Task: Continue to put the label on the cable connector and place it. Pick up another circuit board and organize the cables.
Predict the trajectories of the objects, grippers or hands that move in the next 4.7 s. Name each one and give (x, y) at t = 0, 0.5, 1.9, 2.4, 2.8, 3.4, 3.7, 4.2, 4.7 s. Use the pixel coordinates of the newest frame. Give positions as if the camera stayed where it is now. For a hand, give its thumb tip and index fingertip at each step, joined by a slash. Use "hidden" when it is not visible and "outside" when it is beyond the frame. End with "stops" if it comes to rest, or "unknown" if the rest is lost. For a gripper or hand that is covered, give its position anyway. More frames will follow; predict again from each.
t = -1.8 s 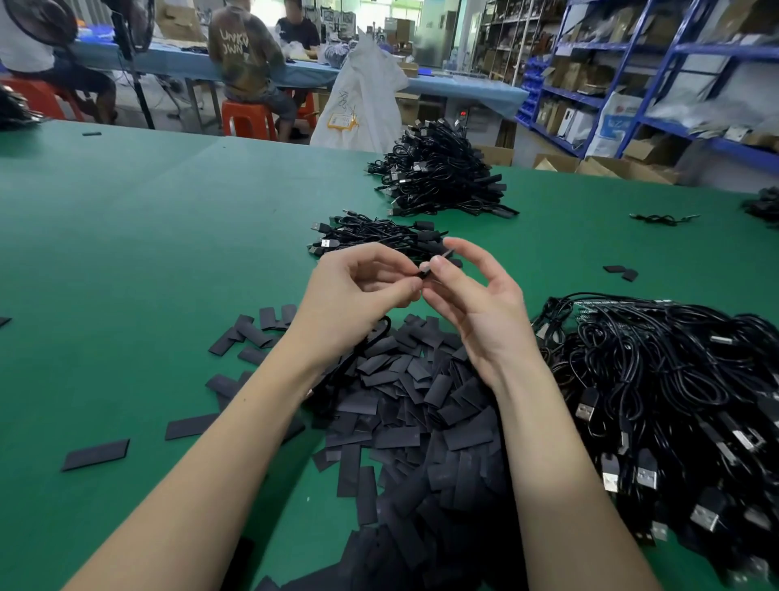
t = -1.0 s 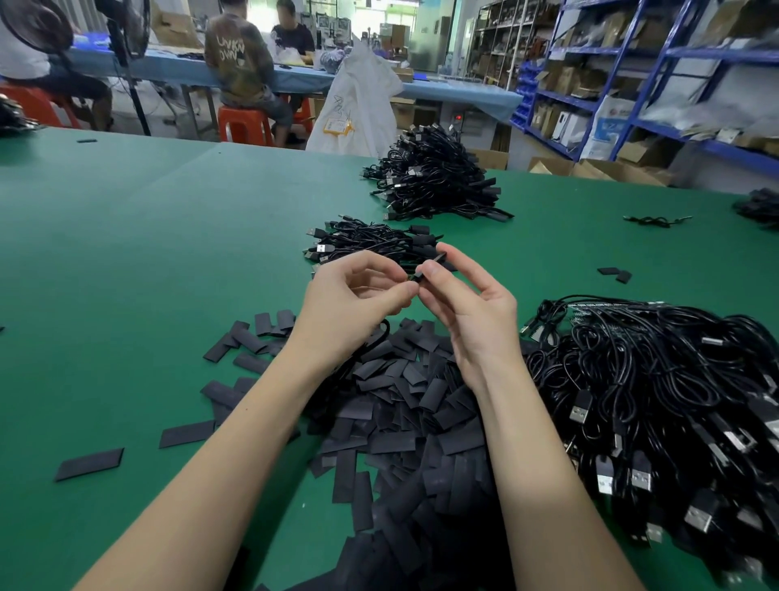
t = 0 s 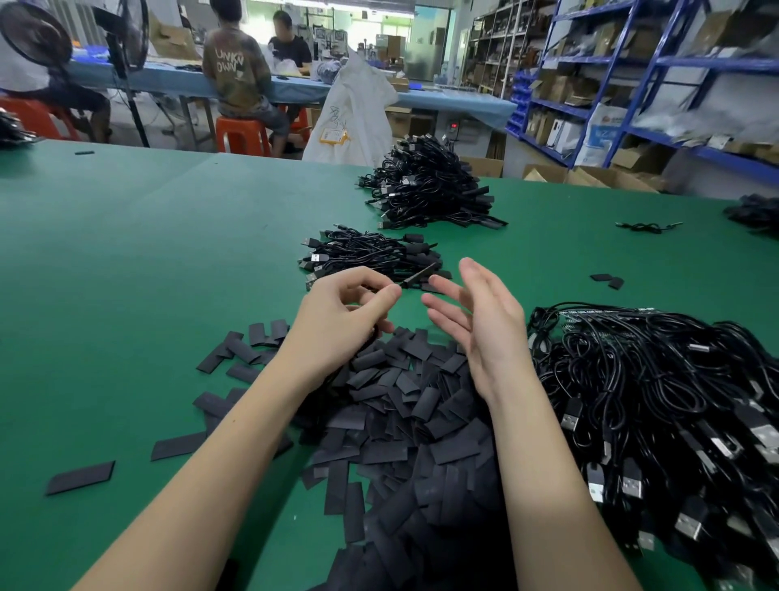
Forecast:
black USB cable with small circuit board: (362, 331) (400, 247) hidden hidden hidden hidden hidden hidden hidden
green circuit board strip with black USB cables: (605, 338) (605, 338) (614, 335) (616, 302) (602, 279) (545, 342) (555, 350) (573, 277) (515, 244)
left hand: (396, 287)/(396, 297) (421, 227)/(417, 230) (585, 297)/(565, 298) (563, 270)/(557, 265) (528, 283)/(536, 276) (543, 292)/(554, 287) (548, 302)/(542, 309) (550, 262)/(548, 258) (483, 217)/(471, 208)

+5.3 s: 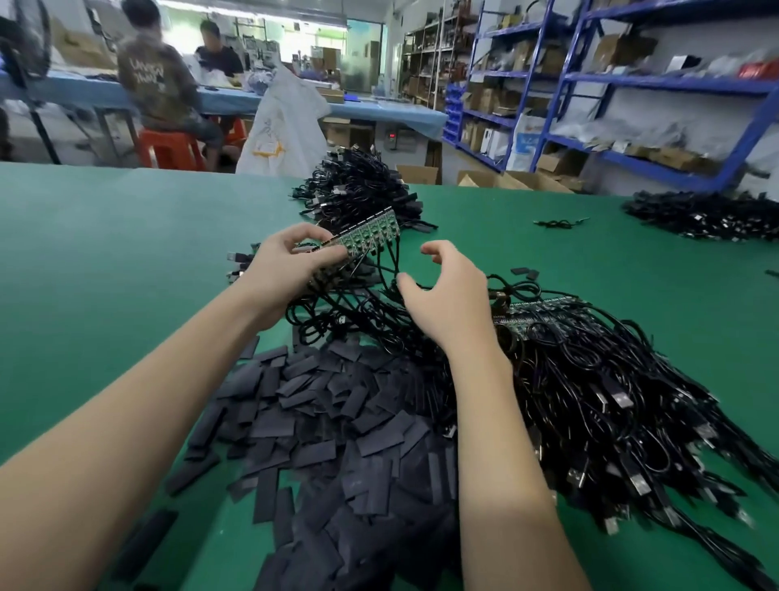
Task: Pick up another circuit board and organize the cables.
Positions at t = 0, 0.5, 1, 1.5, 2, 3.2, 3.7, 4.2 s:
green circuit board strip with black USB cables: (359, 268) (342, 280) (341, 233) (308, 251) (286, 276) (264, 386) (265, 383) (269, 402)
left hand: (349, 248)/(335, 244) (329, 261)/(321, 255) (294, 225)/(325, 233) (333, 307)/(316, 274) (266, 267)/(320, 292) (243, 408)/(182, 447) (260, 280)/(244, 292) (303, 272)/(280, 325)
right hand: (401, 269)/(420, 243) (362, 242)/(365, 248) (390, 208)/(388, 215) (357, 218)/(354, 223) (340, 243)/(342, 247) (312, 326)/(310, 316) (323, 325)/(321, 319) (308, 318)/(310, 317)

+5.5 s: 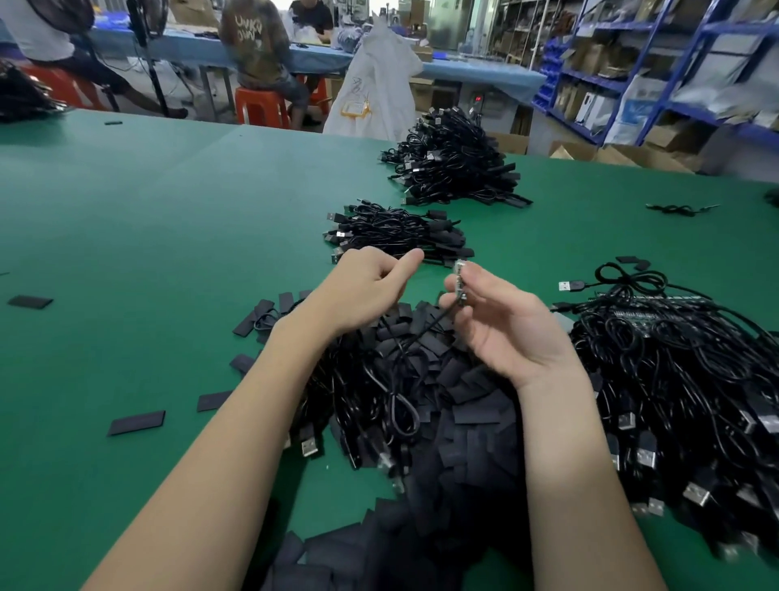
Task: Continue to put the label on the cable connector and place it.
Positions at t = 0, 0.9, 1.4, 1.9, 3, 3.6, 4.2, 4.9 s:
green circuit board strip with black USB cables: (341, 372) (332, 378) (327, 383) (368, 401) stops
black USB cable with small circuit board: (402, 378) (384, 374) (411, 346) (382, 336) (404, 325) (351, 309) (372, 319) (388, 321)
flat black sleeve label: hidden hidden hidden hidden hidden hidden (434, 324) (454, 296)
left hand: (419, 246)/(384, 300) (413, 283)/(361, 325) (418, 303)/(356, 330) (407, 239)/(373, 304) (432, 254)/(435, 268) (391, 242)/(406, 268) (420, 289)/(426, 293) (425, 310)/(426, 307)
right hand: (458, 272)/(452, 271) (452, 283)/(464, 289) (506, 273)/(509, 271) (423, 278)/(425, 270) (409, 280)/(424, 284) (422, 348)/(423, 350) (435, 326)/(435, 332) (452, 308)/(451, 292)

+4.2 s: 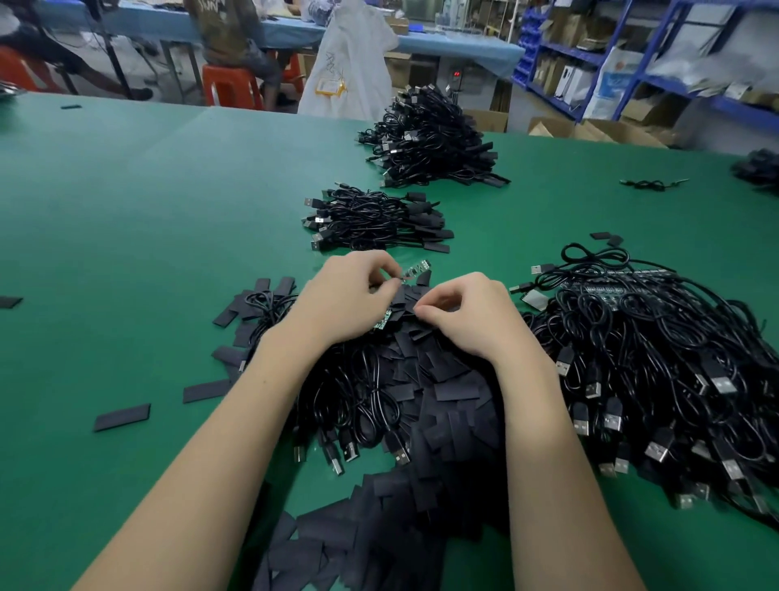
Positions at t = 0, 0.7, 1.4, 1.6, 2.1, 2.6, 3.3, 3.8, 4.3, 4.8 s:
black USB cable with small circuit board: (353, 305) (370, 306) (372, 304) (371, 305) (372, 304) (372, 299) (376, 295) stops
flat black sleeve label: (415, 307) (433, 279) (435, 274) (435, 268) (455, 260) (455, 261) (447, 267) (448, 261) (438, 258) (440, 259)
left hand: (400, 274)/(405, 278) (405, 294)/(405, 291) (411, 297)/(407, 289) (411, 296)/(409, 289) (412, 294)/(411, 290) (416, 294)/(414, 288) (423, 288)/(423, 283) (415, 284)/(412, 276) stops
right hand: (416, 309)/(416, 315) (432, 291)/(429, 275) (420, 285)/(425, 259) (420, 281)/(427, 261) (455, 261)/(447, 254) (453, 263)/(446, 258) (448, 266)/(439, 263) (445, 260)/(438, 260) (434, 256)/(427, 256) (438, 256)/(429, 254)

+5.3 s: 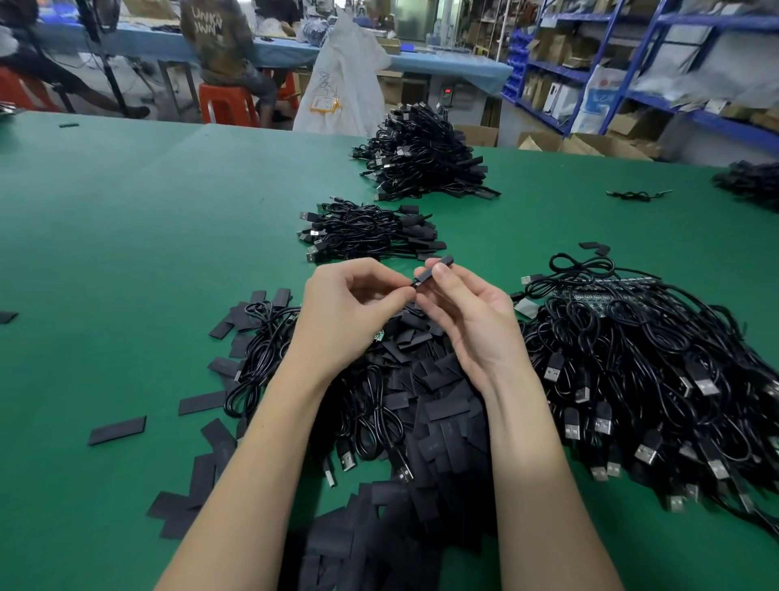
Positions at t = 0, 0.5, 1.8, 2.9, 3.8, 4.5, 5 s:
green circuit board strip with black USB cables: (348, 392) (348, 392) (348, 392) (348, 392) (348, 392) (337, 376) (333, 365)
black USB cable with small circuit board: (368, 301) (365, 299) (369, 299) (370, 266) (368, 252) hidden hidden
flat black sleeve label: (433, 271) (427, 271) (430, 271) (458, 241) (423, 258) stops
left hand: (411, 294)/(411, 288) (411, 292)/(408, 285) (411, 291)/(411, 283) (402, 253)/(407, 252) (371, 263)/(369, 257) (372, 304)/(358, 310) (375, 249)/(357, 289)
right hand: (434, 270)/(425, 266) (426, 272)/(418, 268) (432, 270)/(436, 249) (489, 258)/(479, 254) (476, 262)/(459, 264) (409, 294)/(407, 299) (375, 301)/(380, 300)

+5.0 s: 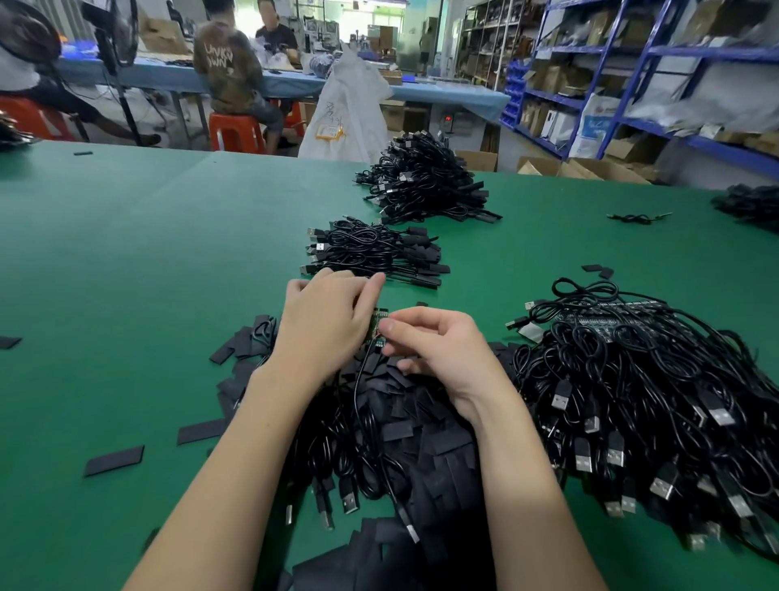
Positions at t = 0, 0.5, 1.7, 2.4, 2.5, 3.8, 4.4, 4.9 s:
green circuit board strip with black USB cables: (335, 396) (332, 404) (338, 412) stops
black USB cable with small circuit board: (365, 414) (367, 416) (370, 384) (367, 386) (368, 386) (368, 391) stops
flat black sleeve label: hidden hidden hidden (425, 362) (428, 350) (442, 310) (454, 296) (453, 306)
left hand: (378, 274)/(360, 314) (386, 268)/(369, 324) (385, 306)/(382, 303) (390, 310)/(387, 308) (389, 309)/(386, 308) (414, 323)/(409, 321) (427, 333)/(414, 325) (422, 344)/(404, 328)
right hand: (378, 327)/(383, 325) (383, 333)/(385, 330) (424, 341)/(420, 332) (419, 368)/(430, 366) (423, 360)/(431, 359) (435, 302)/(438, 297) (455, 293)/(449, 283) (457, 303)/(443, 290)

